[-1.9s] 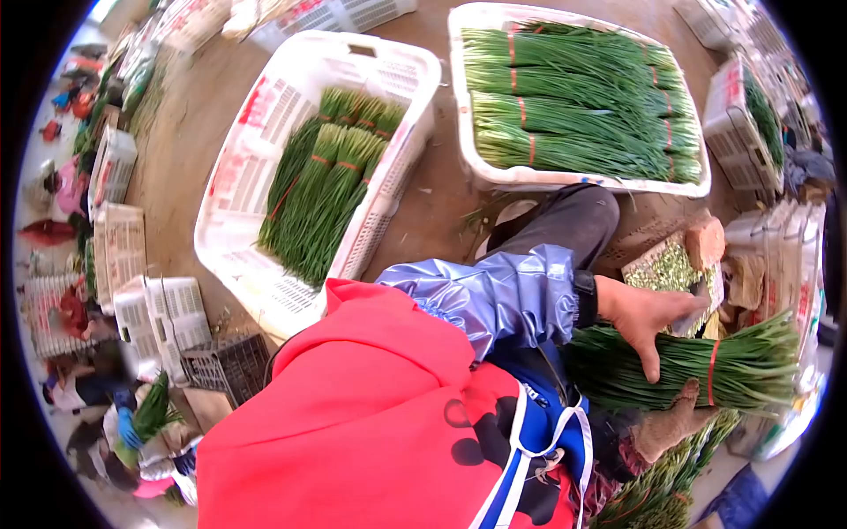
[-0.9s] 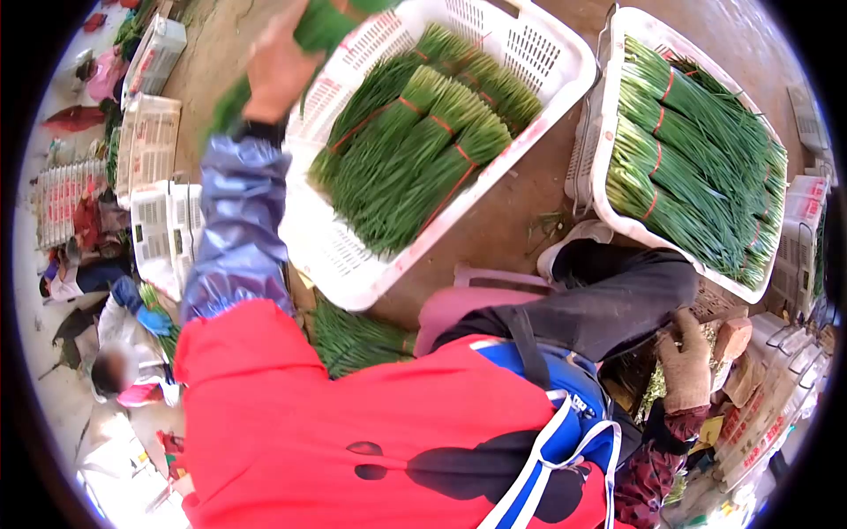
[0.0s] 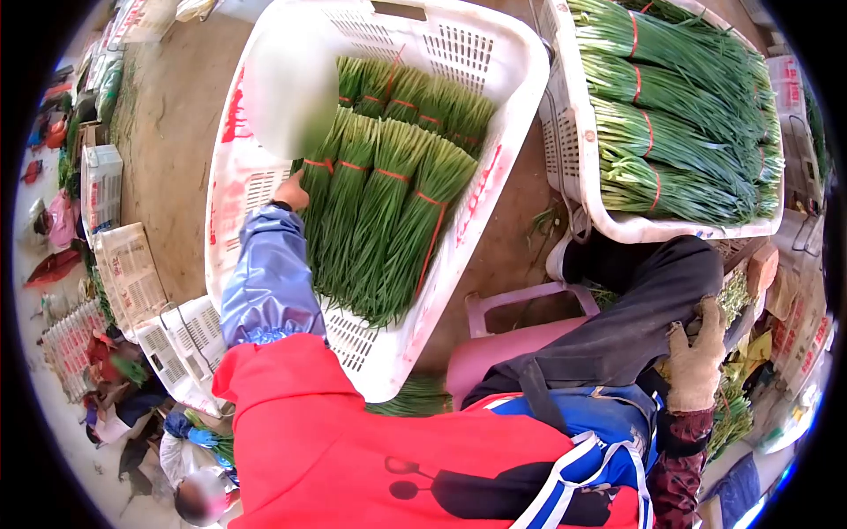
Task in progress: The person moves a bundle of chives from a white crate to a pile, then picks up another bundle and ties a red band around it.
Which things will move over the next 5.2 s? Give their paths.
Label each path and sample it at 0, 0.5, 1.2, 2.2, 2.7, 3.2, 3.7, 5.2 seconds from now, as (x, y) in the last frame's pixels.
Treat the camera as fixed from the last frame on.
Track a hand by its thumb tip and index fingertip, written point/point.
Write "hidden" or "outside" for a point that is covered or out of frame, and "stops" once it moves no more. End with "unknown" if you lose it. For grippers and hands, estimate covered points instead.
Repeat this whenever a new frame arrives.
chive bundle with red band: (315, 188) (318, 170) (343, 193) stops
left hand: (301, 195)/(300, 169) (334, 150)/(302, 133) (463, 105)/(428, 59) (516, 239)/(522, 177) (491, 275)/(500, 216) (509, 281)/(516, 227) (501, 278)/(513, 234) (497, 259)/(508, 231)
right hand: (681, 334)/(703, 300) (681, 324)/(706, 296) (679, 373)/(705, 341) (661, 410)/(670, 395) (754, 285)/(769, 256) (706, 207)/(709, 150) (700, 213)/(708, 155) (712, 176)/(715, 114)

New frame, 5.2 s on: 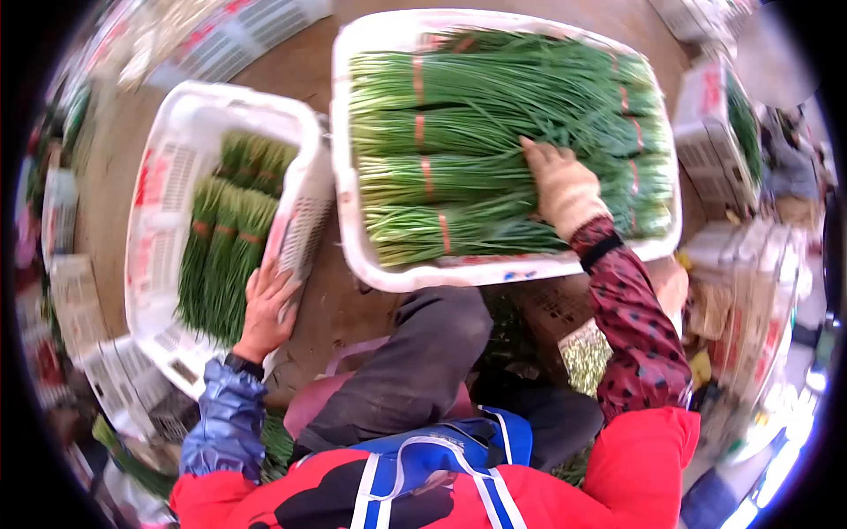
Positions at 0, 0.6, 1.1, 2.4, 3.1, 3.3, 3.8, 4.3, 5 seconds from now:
chive bundle with red band: (470, 229) (470, 229) (470, 229) (470, 229) (462, 251) (469, 277) (228, 414) (65, 386) (161, 264)
chive bundle with red band: (466, 176) (466, 176) (466, 176) (466, 176) (464, 167) (489, 149) (264, 200) (58, 253) (211, 249)
left hand: (291, 307)/(297, 284) (289, 309)/(296, 288) (288, 309)/(294, 287) (292, 307)/(299, 287) (294, 309)/(297, 289) (331, 330)/(328, 308) (366, 463)/(332, 314) (79, 362)/(71, 302) (158, 267)/(165, 226)
right hand: (540, 206)/(530, 137) (543, 209)/(519, 141) (455, 236)/(447, 215) (504, 213)/(472, 178) (532, 224)/(501, 171) (604, 244)/(560, 158) (395, 468)/(173, 436) (124, 402)/(61, 367) (182, 323)/(200, 269)

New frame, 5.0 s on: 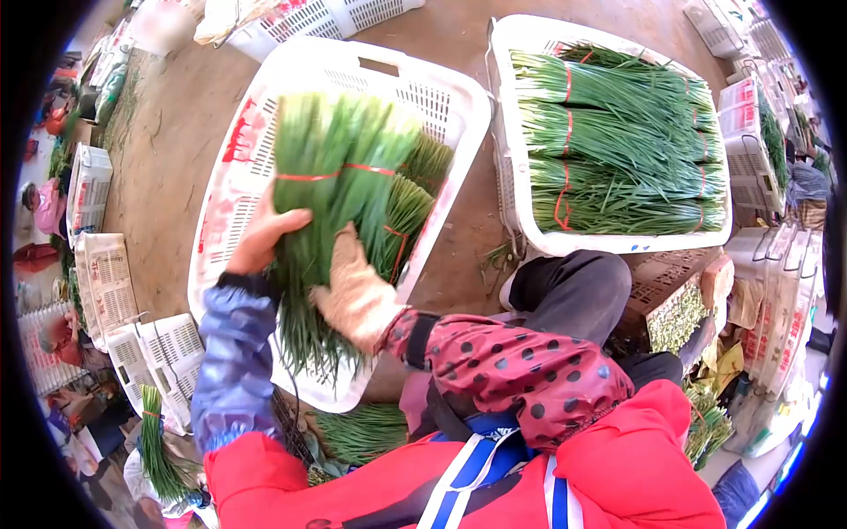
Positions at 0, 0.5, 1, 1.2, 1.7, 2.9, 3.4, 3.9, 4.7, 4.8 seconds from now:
chive bundle with red band: (310, 212) (384, 179) (194, 188) (230, 198) (279, 204) (282, 192) (282, 192) (273, 198) stops
chive bundle with red band: (364, 205) (405, 192) stops
left hand: (307, 214)/(306, 171) (392, 176)/(372, 149) (204, 194)/(184, 142) (247, 200)/(222, 162) (285, 200)/(267, 174) (298, 183)/(282, 179) (300, 183)/(275, 171) (423, 191)/(417, 164) (362, 300)/(361, 276) (363, 316)/(347, 289)
right hand: (319, 288)/(353, 225) (400, 233)/(393, 220) (398, 235)/(394, 221) (398, 236)/(391, 221) (399, 236)/(389, 219) (409, 246)/(396, 228) (403, 239)/(400, 226) (409, 244)/(410, 231) (589, 143)/(586, 121) (580, 130)/(578, 110)

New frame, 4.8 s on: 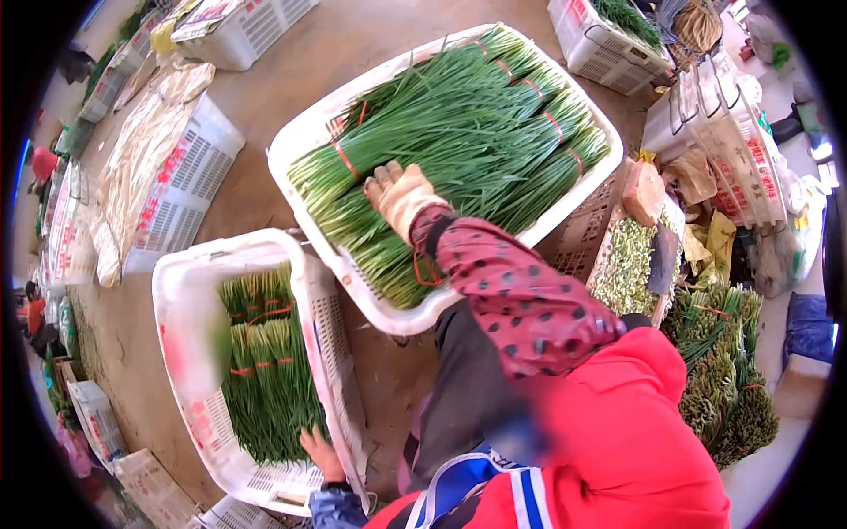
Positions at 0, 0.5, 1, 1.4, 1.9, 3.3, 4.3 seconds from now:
chive bundle with red band: (413, 192) (437, 194) (249, 444) (186, 481) (274, 339) hidden hidden
chive bundle with long loose red band: hidden hidden hidden hidden hidden (678, 519) outside
left hand: (336, 438)/(313, 425) (321, 428)/(289, 409) (242, 453)/(208, 414) (194, 472)/(163, 456) (274, 321)/(248, 312) (528, 389)/(528, 358) (564, 319)/(556, 283)
right hand: (382, 197)/(373, 178) (426, 196)/(413, 183) (245, 486)/(208, 456) (399, 441)/(381, 435) (404, 428)/(393, 418) outside outside

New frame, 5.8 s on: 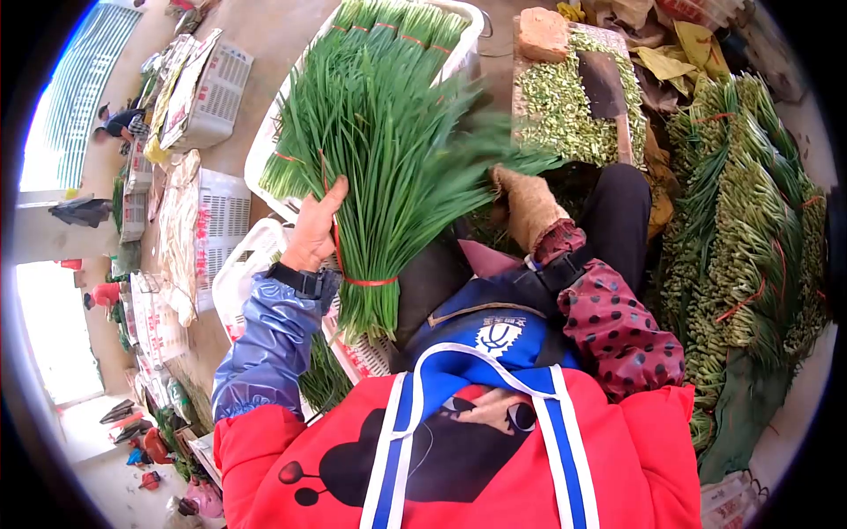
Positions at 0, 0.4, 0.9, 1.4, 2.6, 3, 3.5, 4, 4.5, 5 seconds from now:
chive bundle with long loose red band: (373, 205) (392, 205) (402, 219) (402, 220) (408, 214) (408, 215) (412, 216) (409, 218) (417, 212) (428, 229)
left hand: (345, 181)/(356, 169) (374, 185)/(381, 172) (395, 203)/(398, 184) (384, 201)/(383, 177) (401, 207)/(394, 180) (393, 199)/(392, 183) (397, 199)/(391, 175) (400, 200)/(396, 179) (410, 196)/(405, 177) (428, 228)/(414, 175)
right hand: (503, 208)/(494, 188) (573, 147)/(565, 144) (477, 214)/(481, 191) (581, 163)/(567, 166) (499, 161)/(489, 165) (545, 176)/(539, 147) (534, 158)/(526, 150) (520, 175)/(513, 162) (508, 171)/(497, 157) (434, 165)/(432, 151)

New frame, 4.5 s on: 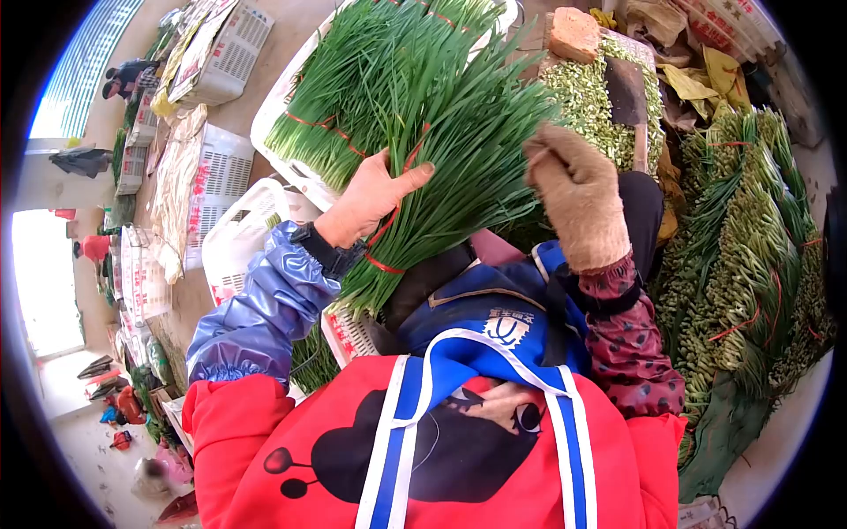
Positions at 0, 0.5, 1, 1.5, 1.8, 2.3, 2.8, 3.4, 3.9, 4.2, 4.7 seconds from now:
chive bundle with long loose red band: (430, 185) (439, 203) (442, 194) (440, 195) (438, 196) (440, 199) (439, 195) (438, 194) (435, 204) (440, 205) (434, 208)
left hand: (430, 165)/(425, 148) (444, 201)/(435, 146) (394, 281)/(375, 187) (399, 288)/(371, 209) (398, 287)/(366, 211) (398, 286)/(365, 213) (400, 286)/(364, 215) (404, 284)/(370, 215) (406, 285)/(367, 217) (407, 289)/(370, 219) (408, 289)/(371, 223)
right hand: (539, 152)/(528, 136) (463, 135)/(460, 122) (569, 143)/(567, 134) (486, 150)/(488, 148) (493, 284)/(473, 272) (608, 163)/(599, 156) (501, 182)/(500, 198) (456, 211)/(449, 186) (489, 230)/(483, 230) (504, 215)/(503, 217) (462, 226)/(469, 227)

